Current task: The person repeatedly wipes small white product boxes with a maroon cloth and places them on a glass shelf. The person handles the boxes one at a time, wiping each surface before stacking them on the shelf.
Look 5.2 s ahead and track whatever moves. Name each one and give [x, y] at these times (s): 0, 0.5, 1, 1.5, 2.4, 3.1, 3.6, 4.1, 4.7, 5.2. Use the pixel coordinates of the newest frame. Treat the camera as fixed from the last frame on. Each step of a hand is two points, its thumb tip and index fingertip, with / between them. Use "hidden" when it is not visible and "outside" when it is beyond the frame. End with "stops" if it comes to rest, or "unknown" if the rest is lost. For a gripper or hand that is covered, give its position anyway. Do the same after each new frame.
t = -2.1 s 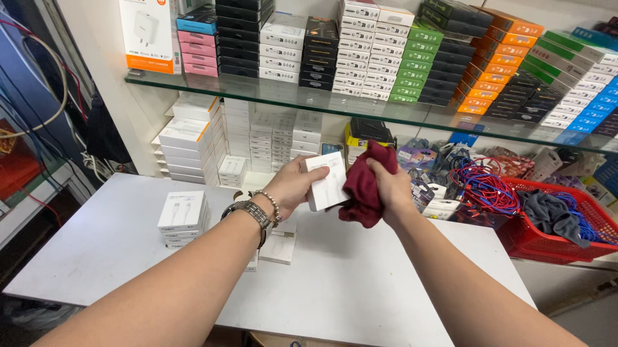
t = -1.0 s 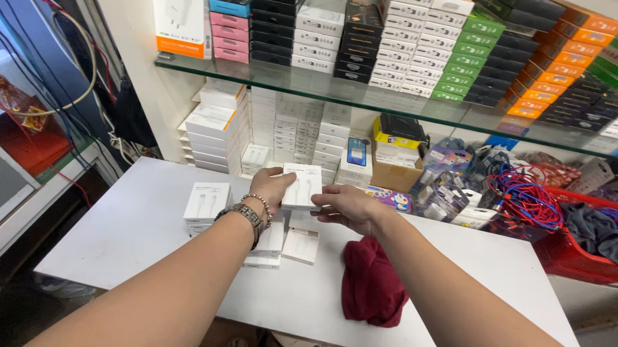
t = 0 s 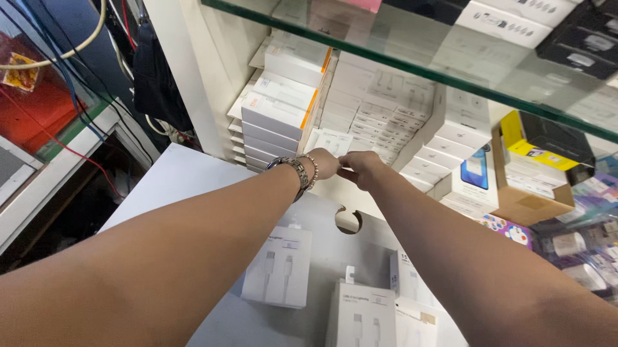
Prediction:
maroon cloth: outside outside outside outside [452, 284] [401, 224] [422, 216] [486, 236] [585, 321] outside
small white cable box: [278, 266] [278, 266] [278, 266] [278, 266] [278, 266] [326, 231] [383, 234] hidden hidden outside
left hand: [333, 168]/[328, 169] [324, 173]/[324, 173] [341, 159]/[341, 164] [383, 219]/[367, 213] [375, 294]/[314, 237] [338, 260]/[290, 193] [374, 240]/[355, 201] [474, 199]/[480, 204] [491, 233]/[513, 233] outside/[568, 249]
right hand: [339, 159]/[339, 157] [330, 160]/[335, 155] [345, 151]/[339, 151] [398, 205]/[387, 201] [484, 315]/[504, 274] [477, 241]/[432, 203] [457, 215]/[424, 195] [574, 241]/[522, 207] outside outside

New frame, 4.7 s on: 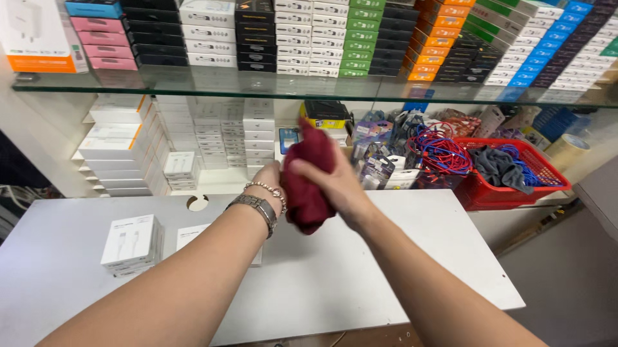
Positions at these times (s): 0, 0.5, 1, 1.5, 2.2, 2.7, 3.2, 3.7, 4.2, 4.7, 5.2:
maroon cloth: [309, 179] [353, 179] [326, 253] [319, 262] [319, 262] [319, 262] [319, 262] [319, 262] [319, 262] [313, 237] [289, 189]
small white cable box: hidden [326, 160] [272, 172] [216, 163] [197, 153] [190, 151] [185, 152] stops
small white cable box: [191, 237] [191, 237] [191, 237] [191, 237] [191, 237] [191, 237] [191, 237] [191, 237] [198, 231] [205, 225] [256, 197]
left hand: [283, 164]/[301, 161] [307, 144]/[312, 154] [253, 163]/[243, 170] [223, 178]/[201, 177] [206, 163]/[209, 164] [209, 180]/[208, 175] [196, 162]/[204, 162] [217, 166]/[224, 169] [240, 186]/[242, 183] [231, 231]/[185, 221] [267, 167]/[268, 172]
right hand: [308, 161]/[317, 140] [364, 151]/[337, 152] [305, 213]/[316, 211] [233, 174]/[233, 177] [214, 163]/[215, 162] [207, 166]/[208, 160] [207, 158]/[211, 159] [223, 161]/[220, 160] [280, 199]/[292, 185] [300, 233]/[310, 212] [280, 182]/[286, 162]

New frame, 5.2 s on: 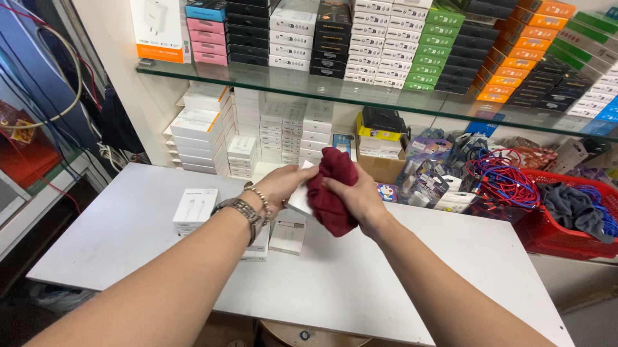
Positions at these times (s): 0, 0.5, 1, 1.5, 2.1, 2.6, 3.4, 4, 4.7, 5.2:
maroon cloth: [333, 191] [337, 174] [334, 182] [356, 185] [352, 216] [335, 255] stops
small white cable box: [303, 193] [310, 175] [305, 165] [326, 164] [307, 175] [285, 172] [246, 142] [248, 138] [241, 139] [241, 139]
left hand: [315, 167]/[315, 172] [317, 180]/[313, 162] [293, 153]/[300, 154] [302, 163]/[307, 163] [293, 180]/[294, 178] [277, 179]/[261, 175] [241, 154]/[238, 159] [260, 158]/[263, 161] [254, 156]/[258, 157] [275, 171]/[280, 176]
right hand: [327, 182]/[334, 166] [339, 154]/[335, 153] [331, 171]/[331, 161] [366, 158]/[353, 160] [347, 198]/[365, 195] [293, 182]/[292, 188] [259, 154]/[271, 150] [256, 147]/[266, 143] [254, 145]/[258, 147] [293, 173]/[296, 175]

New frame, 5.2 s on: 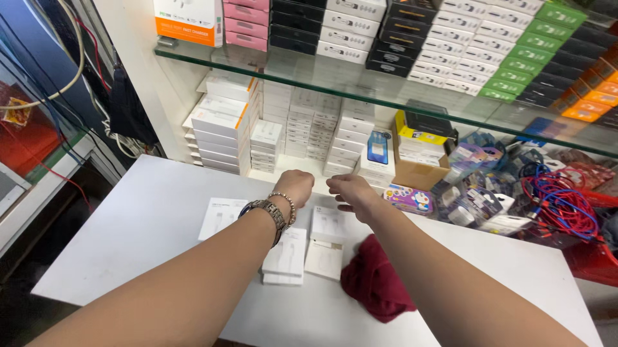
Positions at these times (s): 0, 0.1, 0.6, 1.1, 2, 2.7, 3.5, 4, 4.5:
maroon cloth: [377, 280] [377, 280] [379, 271] [380, 225] [392, 197] [411, 218] [373, 279] stops
small white cable box: [286, 252] [286, 252] [285, 241] [353, 229] [385, 204] [363, 203] [332, 203] [308, 182] [279, 148]
left hand: [309, 179]/[312, 184] [304, 184]/[305, 189] [301, 258]/[259, 221] [358, 201]/[366, 203] [393, 219]/[391, 206] [334, 177]/[352, 183] [320, 186]/[319, 183] [291, 168]/[279, 160] [263, 156]/[255, 158]
right hand: [329, 182]/[330, 182] [342, 196]/[345, 195] [361, 301]/[379, 251] [379, 227]/[388, 201] [413, 184]/[407, 174] [426, 202]/[424, 186] [371, 216]/[375, 216] [326, 174]/[317, 160] [287, 158]/[298, 154]

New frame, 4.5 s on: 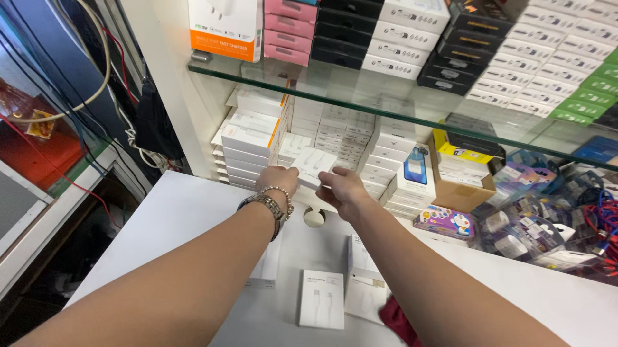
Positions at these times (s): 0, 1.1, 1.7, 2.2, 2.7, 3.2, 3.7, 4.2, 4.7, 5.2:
maroon cloth: [399, 321] [399, 321] [399, 321] [416, 309] [474, 276] [496, 265] [495, 255] [497, 257] [486, 270] [473, 283]
small white cable box: [314, 166] [302, 138] [300, 144] stops
small white cable box: [267, 260] [267, 260] [263, 251] [260, 244] [486, 298] [508, 283] [465, 260] [440, 238] [471, 249] [488, 274]
left hand: [297, 173]/[287, 174] [312, 171]/[308, 159] [326, 178]/[323, 176] [277, 254]/[228, 211] [466, 314]/[460, 234] [493, 269]/[472, 242] [457, 229]/[426, 205] [405, 213]/[415, 214] [425, 201]/[438, 208] [471, 225]/[404, 222]
right hand: [322, 176]/[332, 171] [309, 146]/[321, 145] [332, 173]/[329, 171] [395, 336]/[415, 278] [502, 256]/[480, 238] [532, 247]/[525, 224] [521, 244]/[502, 217] [525, 239]/[527, 216] [520, 230]/[483, 219] [502, 233]/[481, 246]

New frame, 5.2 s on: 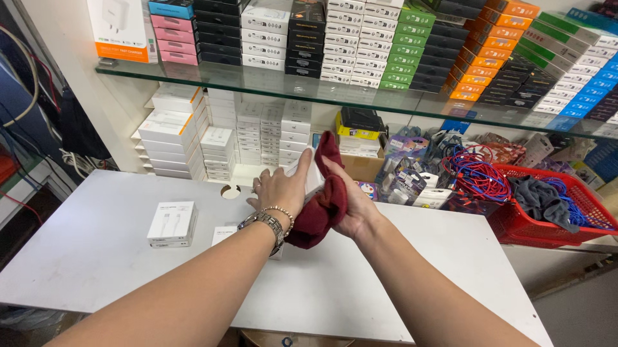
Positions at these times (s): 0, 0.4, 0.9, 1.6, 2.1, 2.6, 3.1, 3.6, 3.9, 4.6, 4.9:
maroon cloth: [322, 198] [325, 219] [314, 258] [314, 258] [314, 258] [314, 258] [314, 258] [314, 258] [314, 258] [330, 244] [305, 190]
small white cable box: [310, 177] [271, 187] [251, 180] [228, 156] [228, 144] [220, 132] [222, 130] [212, 130] stops
small white cable box: [171, 220] [171, 220] [171, 220] [171, 220] [171, 220] [171, 220] [171, 220] [171, 220] [165, 210] [261, 204] [281, 203]
left hand: [309, 154]/[282, 171] [260, 169]/[245, 179] [243, 178]/[229, 174] [215, 149]/[216, 153] [219, 159]/[220, 166] [226, 146]/[223, 148] [226, 143]/[218, 144] [203, 169]/[191, 165] [196, 228]/[156, 219] [264, 207]/[251, 196] [289, 207]/[291, 186]
right hand: [325, 154]/[319, 169] [312, 200]/[337, 190] [266, 186]/[264, 187] [230, 137]/[235, 136] [235, 150]/[247, 147] [229, 140]/[238, 137] [231, 143]/[241, 141] [211, 154]/[211, 158] [224, 174]/[223, 178] [316, 236]/[330, 217] [301, 176]/[307, 168]

